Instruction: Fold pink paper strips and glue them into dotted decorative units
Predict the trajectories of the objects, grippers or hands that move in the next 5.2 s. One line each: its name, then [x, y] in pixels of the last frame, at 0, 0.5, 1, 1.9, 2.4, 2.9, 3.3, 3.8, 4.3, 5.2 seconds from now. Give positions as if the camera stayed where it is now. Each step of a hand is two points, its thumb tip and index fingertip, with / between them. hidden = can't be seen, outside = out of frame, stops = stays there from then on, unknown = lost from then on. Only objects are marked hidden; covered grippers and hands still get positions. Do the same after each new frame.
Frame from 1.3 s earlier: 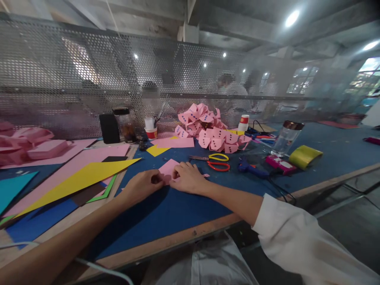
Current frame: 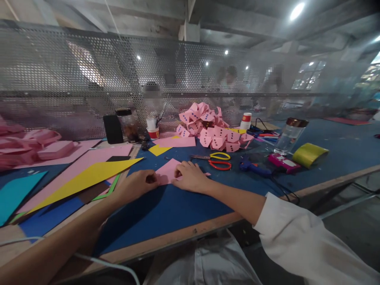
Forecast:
left hand: [159, 182]/[153, 185] [153, 183]/[149, 184] [153, 183]/[147, 186] [140, 185]/[137, 187] [139, 186]/[136, 188] [132, 188]/[128, 190] [148, 176]/[145, 178] [165, 181]/[157, 184] [155, 184]/[157, 182] [151, 185]/[155, 184]
right hand: [172, 181]/[177, 176] [173, 181]/[177, 177] [173, 181]/[177, 177] [173, 180]/[177, 177] [174, 180]/[177, 177] [173, 181]/[177, 177] [174, 181]/[177, 177] [172, 181]/[176, 177] [178, 180]/[177, 177] [196, 174]/[191, 177]

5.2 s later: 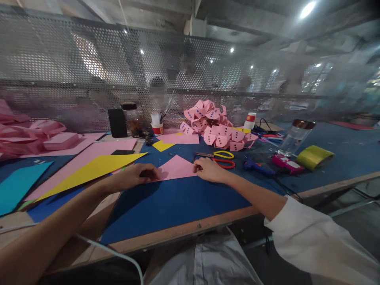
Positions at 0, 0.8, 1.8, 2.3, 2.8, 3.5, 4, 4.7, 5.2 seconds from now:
left hand: [155, 180]/[159, 179] [153, 176]/[152, 175] [166, 178]/[167, 180] [168, 180]/[170, 176] [166, 178]/[169, 179] [168, 179]/[166, 181] [166, 177]/[163, 178] [163, 177]/[159, 178] [160, 178]/[156, 178]
right hand: [200, 171]/[195, 173] [214, 170]/[201, 169] [190, 175]/[191, 174] [188, 175]/[190, 173] [187, 177]/[187, 174] [188, 178]/[189, 178] [190, 176]/[193, 176] [192, 175]/[195, 174] [193, 175]/[196, 174]

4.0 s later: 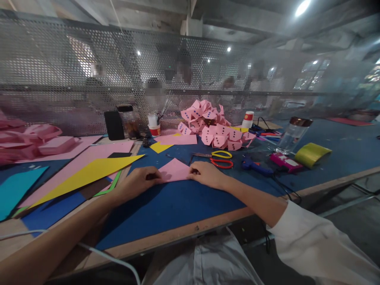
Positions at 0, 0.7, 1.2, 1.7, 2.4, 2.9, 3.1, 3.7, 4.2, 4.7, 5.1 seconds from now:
left hand: [164, 179]/[161, 180] [160, 179]/[156, 180] [157, 180]/[154, 180] [157, 180]/[152, 180] [155, 180]/[151, 181] [154, 181]/[149, 181] [154, 181]/[149, 182] [149, 182]/[142, 182] [147, 181]/[141, 182] [143, 181]/[150, 181] [161, 178]/[163, 182]
right hand: [188, 178]/[191, 177] [190, 177]/[193, 175] [191, 176]/[194, 175] [191, 175]/[194, 175] [193, 175]/[195, 175] [196, 174]/[197, 175] [197, 174]/[197, 174] [200, 174]/[199, 175] [204, 173]/[199, 175] stops

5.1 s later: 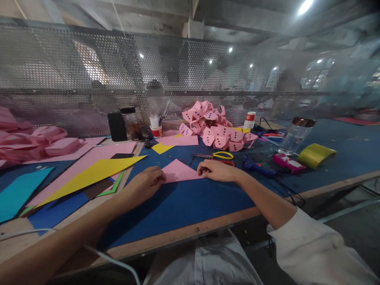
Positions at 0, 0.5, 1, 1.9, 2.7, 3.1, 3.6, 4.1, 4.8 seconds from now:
left hand: [163, 179]/[164, 182] [173, 177]/[169, 179] [171, 178]/[177, 181] [169, 183]/[177, 182] [170, 182]/[174, 183] [169, 181]/[171, 183] [169, 181]/[171, 183] [170, 180]/[171, 182] [170, 177]/[165, 179]
right hand: [206, 174]/[200, 176] [206, 174]/[200, 175] [206, 174]/[200, 175] [189, 181]/[185, 182] [197, 179]/[198, 180] [198, 178]/[197, 178] [193, 178]/[195, 178] [194, 176]/[195, 177] [195, 174]/[196, 174]

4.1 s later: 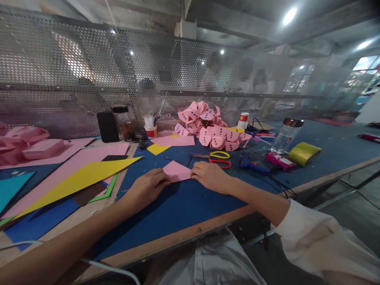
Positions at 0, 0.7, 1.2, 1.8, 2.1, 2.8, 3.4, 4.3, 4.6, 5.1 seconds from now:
left hand: [169, 181]/[169, 183] [169, 179]/[163, 181] [166, 179]/[160, 182] [156, 183]/[154, 183] [154, 183]/[153, 184] [152, 182]/[148, 184] [148, 183]/[144, 186] [147, 183]/[137, 186] [147, 182]/[138, 185] [147, 183]/[142, 184]

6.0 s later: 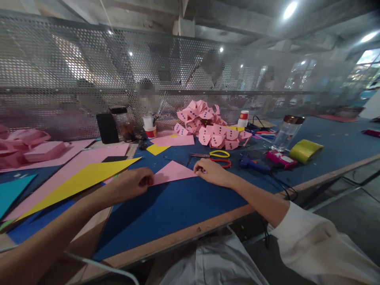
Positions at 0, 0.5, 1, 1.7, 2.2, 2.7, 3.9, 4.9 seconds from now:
left hand: [145, 185]/[150, 184] [160, 181]/[160, 183] [162, 181]/[162, 184] [161, 181]/[168, 180] [161, 181]/[170, 181] [162, 182]/[172, 180] [159, 186]/[173, 182] [157, 186]/[171, 184]
right hand: [198, 172]/[196, 173] [198, 172]/[196, 173] [198, 172]/[196, 173] [199, 172]/[196, 173] [199, 172]/[196, 174] [186, 178]/[183, 177] [184, 182]/[176, 181] [213, 176]/[204, 176]

